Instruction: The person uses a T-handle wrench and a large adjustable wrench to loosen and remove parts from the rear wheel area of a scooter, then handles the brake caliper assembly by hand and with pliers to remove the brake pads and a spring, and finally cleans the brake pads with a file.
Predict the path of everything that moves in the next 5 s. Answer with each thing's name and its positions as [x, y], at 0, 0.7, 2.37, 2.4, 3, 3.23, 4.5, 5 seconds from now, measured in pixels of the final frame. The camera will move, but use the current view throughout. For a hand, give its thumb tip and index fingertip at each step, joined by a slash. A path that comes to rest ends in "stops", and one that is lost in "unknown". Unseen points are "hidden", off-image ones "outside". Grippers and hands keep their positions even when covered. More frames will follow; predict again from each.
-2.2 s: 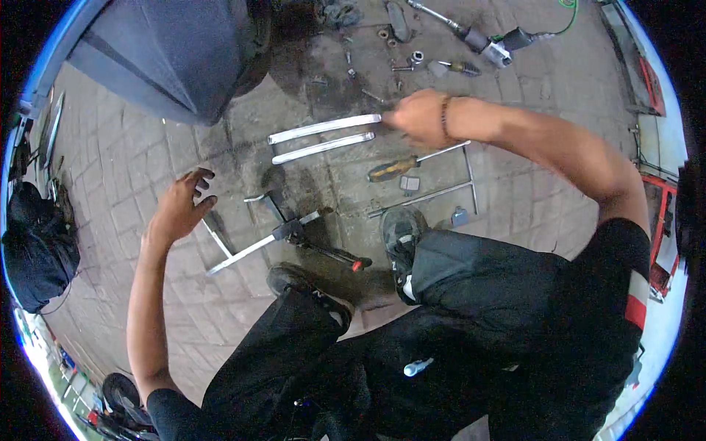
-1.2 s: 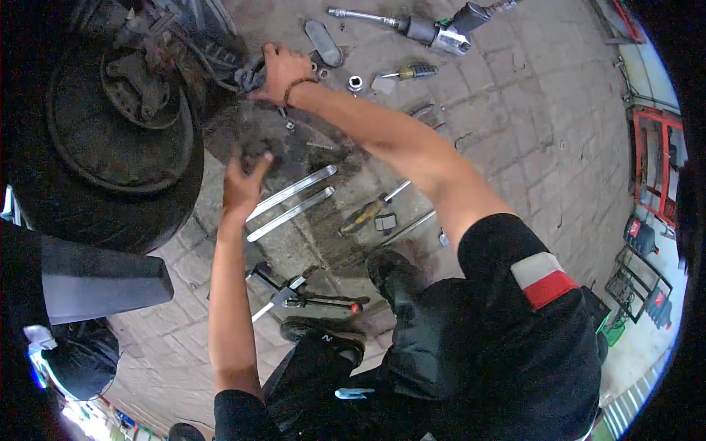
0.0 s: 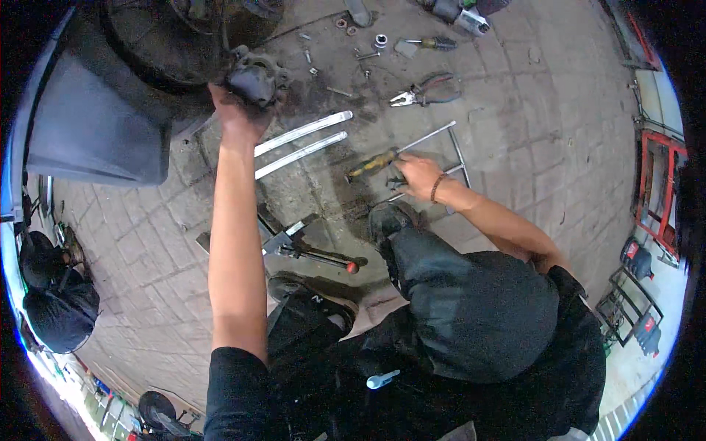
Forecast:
brake pad with dark backing: [395, 176] [387, 144] [349, 136] stops
brake pad with dark backing: [449, 202] [449, 202] [396, 193] [383, 191] [335, 161] [346, 162] [347, 160] [348, 155]
left hand: [207, 73]/[240, 54] [215, 71]/[239, 59] [357, 159]/[356, 163] [365, 162]/[366, 168] [339, 160]/[339, 154] [343, 157]/[348, 156] [346, 158]/[352, 156] [350, 149]/[354, 144]
right hand: [399, 185]/[394, 159] [387, 137]/[385, 127] [413, 196]/[413, 180] [403, 194]/[404, 176] [394, 141]/[386, 133] [381, 143]/[377, 136] [374, 148]/[372, 133] [368, 160]/[370, 142]

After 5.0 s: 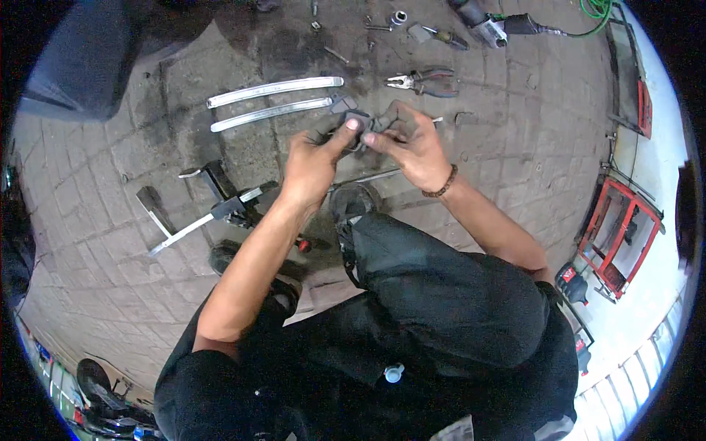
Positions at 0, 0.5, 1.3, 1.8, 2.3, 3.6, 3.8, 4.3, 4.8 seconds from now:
brake pad with dark backing: [341, 105] [338, 106] [334, 109] [340, 139] [354, 126] [357, 133] [356, 134] [356, 137] [342, 137]
brake pad with dark backing: [356, 126] [385, 104] [386, 109] [375, 121] [372, 136] hidden hidden hidden hidden
left hand: [354, 119]/[354, 114] [346, 115]/[346, 85] [332, 105]/[332, 95] [331, 130]/[337, 123] [342, 124]/[338, 115] [354, 134]/[339, 125] [351, 138]/[331, 128] [351, 144]/[333, 131] [351, 143]/[343, 135]
right hand: [369, 137]/[375, 118] [399, 109]/[409, 88] [403, 113]/[411, 90] [388, 125]/[400, 103] [389, 128]/[392, 108] [387, 134]/[386, 125] [383, 145]/[385, 131] [379, 148]/[384, 134] [367, 136]/[372, 126]

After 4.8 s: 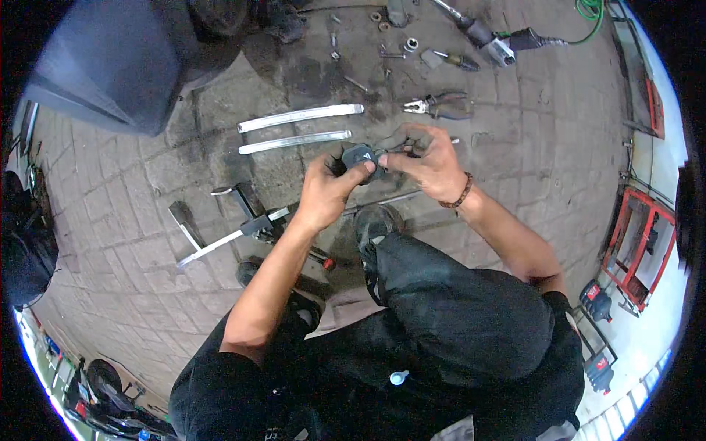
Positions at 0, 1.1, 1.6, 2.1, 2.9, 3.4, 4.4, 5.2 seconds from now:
grey brake caliper: [287, 24] [269, 24] [320, 38] [316, 42] [323, 44] [323, 43] [315, 38] [308, 43]
brake pad with dark backing: [361, 160] [367, 43] [357, 19] [345, 21] [339, 20] hidden hidden hidden
left hand: [370, 165]/[363, 159] [287, 21]/[275, 23] [292, 26]/[313, 21] [294, 23]/[311, 20] [302, 26]/[317, 27] [301, 23]/[316, 21] [285, 25]/[300, 21] [249, 36]/[302, 25]
right hand: [384, 159]/[388, 149] [378, 39]/[376, 34] [354, 28]/[358, 12] [343, 34]/[347, 18] [343, 31]/[342, 22] [338, 21]/[333, 15] [290, 54]/[318, 12] [302, 43]/[319, 8]

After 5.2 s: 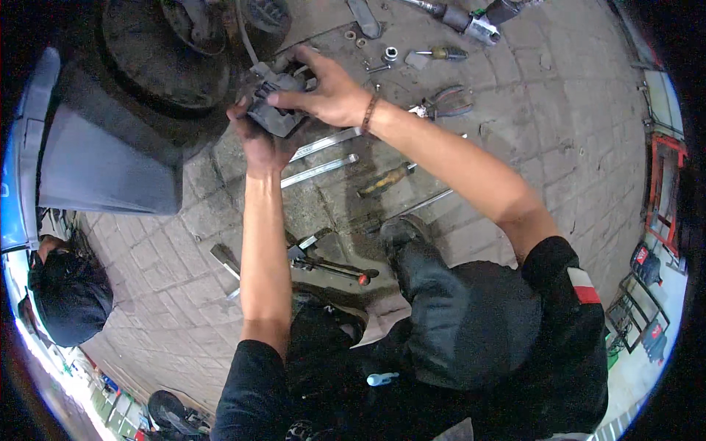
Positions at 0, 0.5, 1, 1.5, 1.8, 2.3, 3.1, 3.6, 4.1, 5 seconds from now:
grey brake caliper: [276, 101] [277, 99] [296, 68] [297, 82] [299, 83] [292, 88] [304, 84] [312, 88] [305, 86] [318, 74]
thin metal retaining pin: [351, 105] [351, 105] [351, 105] [351, 105] [351, 105] [345, 74] [339, 71] [319, 74] [320, 79] hidden
left hand: [229, 105]/[276, 75] [238, 94]/[273, 71] [245, 90]/[276, 66] [260, 57]/[277, 49] [274, 57]/[280, 55] [266, 56]/[286, 54] [281, 55]/[299, 57] [293, 55]/[301, 56] [273, 55]/[293, 53] [278, 48]/[312, 43]
right hand: [272, 101]/[282, 58] [276, 94]/[290, 51] [295, 108]/[309, 53] [372, 63]/[379, 49] [364, 114]/[368, 102] [351, 74]/[353, 66] [349, 70]/[349, 58] [321, 76]/[339, 74] [324, 80]/[333, 67] [320, 111]/[342, 64]

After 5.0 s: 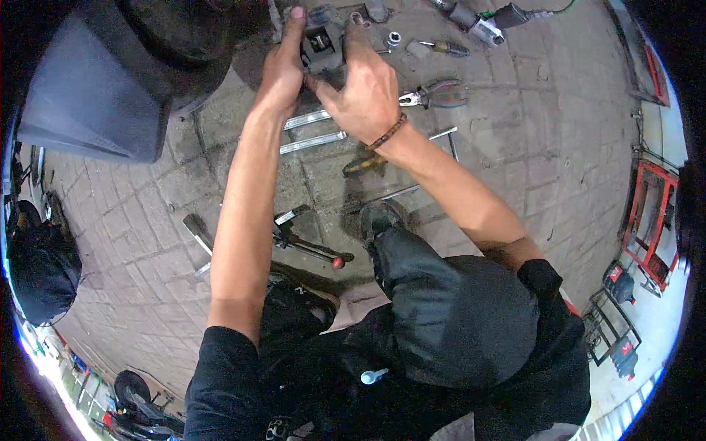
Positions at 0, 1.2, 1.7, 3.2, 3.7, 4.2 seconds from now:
grey brake caliper: [321, 42] [325, 24] [319, 43] [306, 54] stops
left hand: [287, 9]/[319, 13] [282, 9]/[315, 7] [294, 22]/[319, 26] [277, 35]/[299, 35] stops
right hand: [316, 79]/[346, 35] [328, 59]/[356, 27] [360, 51]/[375, 32] [399, 74]/[403, 69] [389, 78]/[399, 73] [400, 48]/[391, 35]

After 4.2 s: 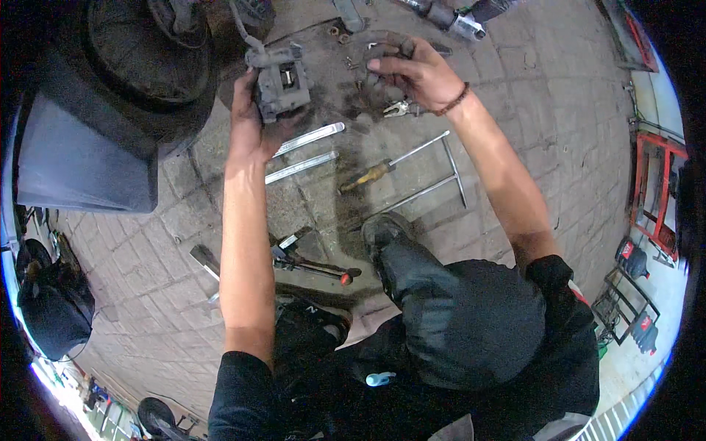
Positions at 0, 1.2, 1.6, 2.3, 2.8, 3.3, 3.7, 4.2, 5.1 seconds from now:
grey brake caliper: [282, 83] [297, 73] [302, 71] [258, 58] stops
combination pliers: [410, 107] [410, 107] [410, 107] [410, 107] [411, 105] [388, 121] [393, 114] [388, 120] [386, 119]
left hand: [249, 69]/[282, 62] [261, 76]/[290, 65] [264, 70]/[292, 58] [345, 118]/[331, 109] [318, 133]/[311, 129] [336, 143]/[337, 138] [330, 150]/[333, 146] [330, 155]/[335, 150] [343, 168]/[346, 160]
right hand: [378, 63]/[368, 49] [359, 50]/[356, 45] [366, 35]/[366, 33] [364, 88]/[365, 85] [431, 113]/[425, 82] [404, 156]/[401, 138] [424, 152]/[411, 135] [422, 158]/[415, 157] [415, 156]/[409, 153]

